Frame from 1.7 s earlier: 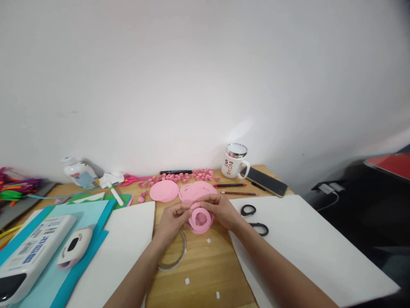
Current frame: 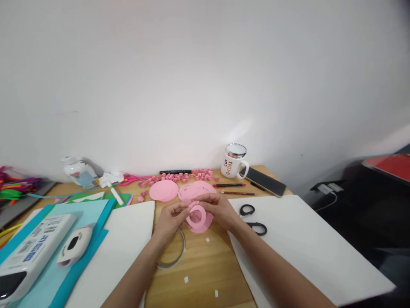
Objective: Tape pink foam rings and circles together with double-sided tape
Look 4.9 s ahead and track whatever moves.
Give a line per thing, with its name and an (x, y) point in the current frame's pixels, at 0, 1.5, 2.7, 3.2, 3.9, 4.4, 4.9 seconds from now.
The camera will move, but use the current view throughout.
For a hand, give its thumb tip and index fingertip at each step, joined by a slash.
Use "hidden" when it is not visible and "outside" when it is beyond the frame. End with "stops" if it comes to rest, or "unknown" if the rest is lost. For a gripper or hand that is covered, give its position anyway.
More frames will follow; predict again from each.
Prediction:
left hand: (194, 210)/(194, 207) (197, 212)/(199, 211) (197, 211)/(198, 209) (197, 212)/(199, 220) (189, 205)/(191, 208) (194, 210)/(194, 209) (202, 221)/(198, 216)
right hand: (200, 205)/(196, 202) (197, 210)/(199, 205) (198, 209)/(197, 204) (194, 223)/(198, 208) (196, 222)/(191, 207) (200, 204)/(201, 195) (196, 212)/(196, 199)

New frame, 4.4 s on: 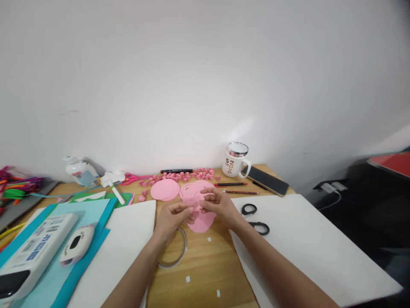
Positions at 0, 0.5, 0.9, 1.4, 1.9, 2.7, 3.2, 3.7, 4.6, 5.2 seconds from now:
pink spiral strip (rolled flower): (198, 210) (195, 213) (198, 214) (188, 208) (189, 210) (196, 209) stops
left hand: (196, 210)/(195, 209) (204, 220)/(199, 216) (202, 218)/(197, 219) (187, 203)/(185, 207) (190, 205)/(188, 204) (195, 210)/(194, 208) (195, 209)/(193, 205) (194, 208)/(192, 205) (195, 212)/(195, 211) (194, 212)/(194, 207)
right hand: (202, 203)/(202, 194) (198, 211)/(197, 199) (197, 207)/(194, 203) (189, 217)/(193, 214) (189, 218)/(189, 213) (197, 207)/(200, 207) (196, 208)/(196, 209) (195, 212)/(192, 208) (196, 213)/(196, 210) (197, 211)/(195, 210)

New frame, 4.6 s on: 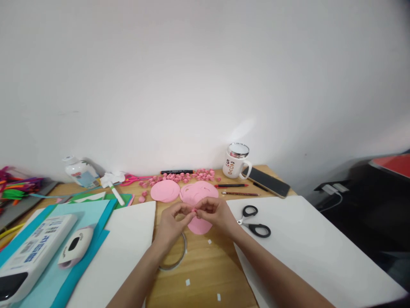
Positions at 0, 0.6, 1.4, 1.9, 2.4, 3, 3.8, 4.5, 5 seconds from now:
left hand: (195, 213)/(195, 213) (194, 214)/(194, 209) (194, 212)/(195, 212) (193, 212)/(195, 214) (195, 212)/(196, 211) (195, 212)/(197, 211) (196, 213)/(199, 209) (196, 211)/(195, 204) (196, 210)/(195, 204)

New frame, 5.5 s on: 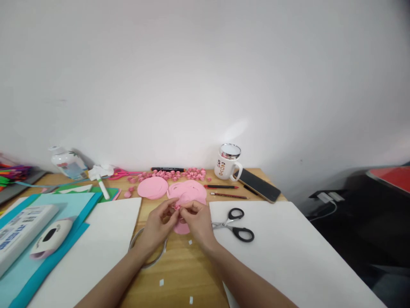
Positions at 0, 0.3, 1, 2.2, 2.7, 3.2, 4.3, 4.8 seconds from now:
pink spiral strip (rolled flower): (178, 208) (176, 208) (175, 207) (164, 200) (161, 196) (160, 196) stops
black-handled scissors: (233, 224) (233, 224) (233, 224) (233, 224) (233, 224) (231, 224) (158, 284) (152, 293)
left hand: (179, 212)/(180, 201) (178, 211)/(179, 205) (175, 209)/(178, 203) (166, 203)/(168, 199) (159, 200)/(161, 193) stops
right hand: (180, 210)/(178, 210) (179, 211)/(177, 213) (179, 210)/(177, 209) (158, 250)/(152, 251) (174, 250)/(161, 243) (248, 233)/(225, 219) (157, 281)/(135, 275) (160, 289)/(136, 281)

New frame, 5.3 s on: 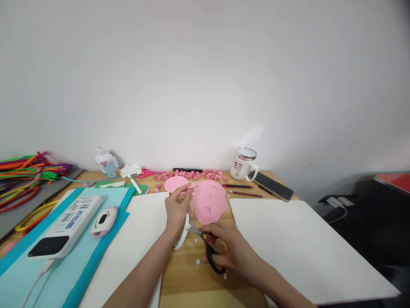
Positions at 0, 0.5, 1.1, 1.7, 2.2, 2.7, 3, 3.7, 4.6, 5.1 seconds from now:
pink spiral strip (rolled flower): (192, 188) (194, 190) (195, 191) (196, 192) (196, 192) (198, 193) (201, 195) (201, 199) (201, 199) (204, 201)
black-handled scissors: (206, 240) (206, 240) (206, 239) (206, 240) (205, 240) (206, 240) (206, 236) (250, 225) (252, 213) (252, 213)
small white tape piece: hidden hidden hidden hidden hidden hidden (192, 235) (233, 219) (229, 215) (220, 202)
left hand: (193, 190)/(191, 185) (196, 193)/(195, 186) (197, 193)/(197, 188) (199, 194)/(198, 189) (198, 194)/(198, 189) (200, 195)/(200, 190) (203, 198)/(203, 190) (202, 202)/(204, 197) (203, 198)/(204, 196) (206, 200)/(207, 198)
right hand: (208, 260)/(200, 236) (206, 257)/(203, 246) (204, 262)/(201, 241) (206, 262)/(199, 233) (202, 265)/(202, 248) (203, 259)/(215, 252) (211, 244)/(203, 230) (258, 226)/(244, 221) (235, 214)/(235, 220) (219, 203)/(220, 200)

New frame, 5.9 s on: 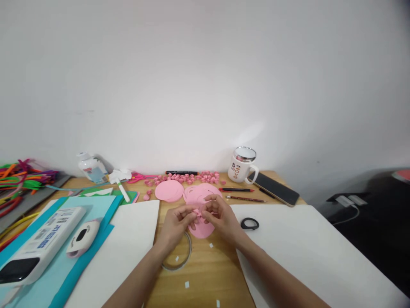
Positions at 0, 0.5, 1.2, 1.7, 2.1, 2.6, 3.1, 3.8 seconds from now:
left hand: (200, 213)/(201, 211) (194, 208)/(194, 204) (196, 212)/(199, 206) (197, 211)/(199, 206) (198, 213)/(202, 207) (198, 216)/(205, 211) (197, 212)/(198, 208) (196, 214)/(202, 213)
right hand: (203, 212)/(206, 203) (207, 211)/(206, 211) (202, 212)/(198, 215) (202, 213)/(200, 213) (201, 213)/(199, 212) (201, 217)/(200, 213) (203, 211)/(203, 209) (199, 214)/(199, 221)

